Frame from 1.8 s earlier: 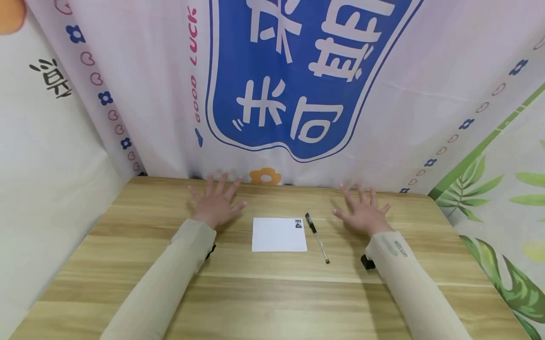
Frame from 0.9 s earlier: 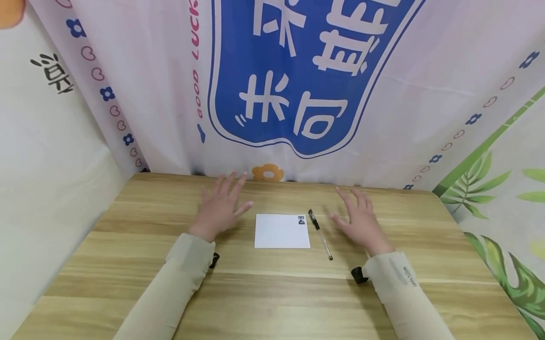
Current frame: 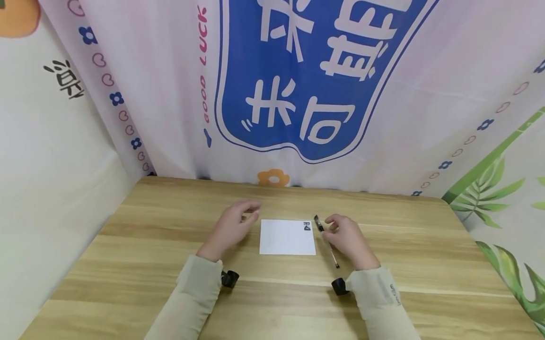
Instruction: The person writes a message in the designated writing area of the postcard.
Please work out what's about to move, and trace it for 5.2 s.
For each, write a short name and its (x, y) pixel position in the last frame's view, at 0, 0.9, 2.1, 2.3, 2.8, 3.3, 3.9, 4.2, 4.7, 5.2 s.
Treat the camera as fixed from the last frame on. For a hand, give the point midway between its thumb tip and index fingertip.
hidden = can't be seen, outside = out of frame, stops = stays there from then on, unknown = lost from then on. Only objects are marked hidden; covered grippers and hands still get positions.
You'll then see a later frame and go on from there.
clear pen with black grip: (327, 242) (328, 241) (315, 239) (311, 239) (305, 244) (303, 245) (301, 234) (299, 221) (304, 214) (311, 219)
pen cap with black clip: (318, 221) (317, 221) (297, 220) (293, 220) (285, 225) (284, 229) (277, 221) (274, 216) (279, 216) (285, 220)
left hand: (254, 208) (262, 223) (268, 227) (270, 227) (271, 226) (271, 224) (265, 218) (261, 215) (266, 218) (274, 221)
right hand: (317, 228) (317, 237) (304, 235) (301, 236) (295, 240) (291, 241) (295, 234) (301, 225) (306, 211) (294, 217)

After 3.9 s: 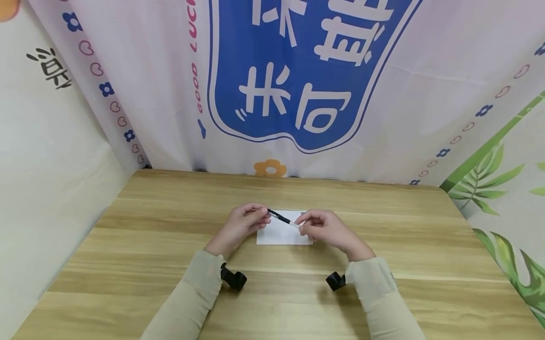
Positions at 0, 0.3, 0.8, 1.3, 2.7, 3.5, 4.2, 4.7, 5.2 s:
clear pen with black grip: (297, 226) (295, 213) (300, 205) (307, 210) (307, 213) (307, 213) (307, 214) (315, 211) (326, 206)
pen cap with black clip: (273, 212) (270, 208) (275, 208) (281, 212) (281, 214) (281, 218) (281, 219) (276, 216) (260, 201)
left hand: (261, 210) (257, 207) (262, 210) (270, 213) (270, 217) (270, 221) (270, 222) (263, 220) (253, 207)
right hand: (291, 226) (297, 216) (302, 202) (290, 209) (288, 211) (290, 213) (289, 213) (297, 210) (307, 204)

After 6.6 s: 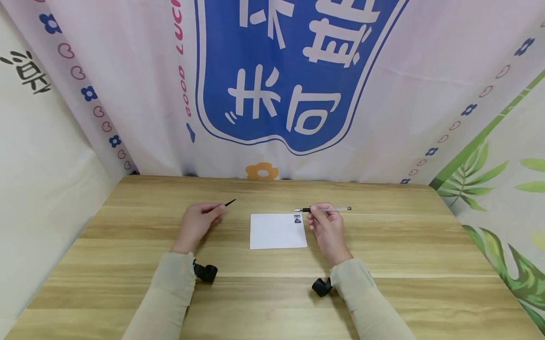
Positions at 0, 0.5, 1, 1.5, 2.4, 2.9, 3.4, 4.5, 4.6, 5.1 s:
pen cap with black clip: (227, 204) (218, 207) (212, 212) (204, 213) (204, 218) (206, 215) hidden (203, 216) stops
left hand: (218, 205) (208, 209) (202, 212) (196, 214) (194, 218) (198, 208) (223, 208) (243, 221) (243, 222) unknown

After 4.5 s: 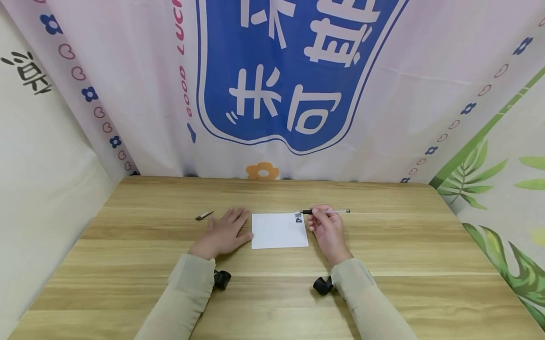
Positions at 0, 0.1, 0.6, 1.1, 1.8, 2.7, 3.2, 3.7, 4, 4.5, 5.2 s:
clear pen with black grip: (322, 212) (322, 212) (318, 212) (307, 215) (293, 207) (282, 203) (279, 205) (278, 207) stops
right hand: (305, 209) (305, 209) (300, 212) (287, 211) (271, 208) (262, 204) (262, 207) (261, 209) stops

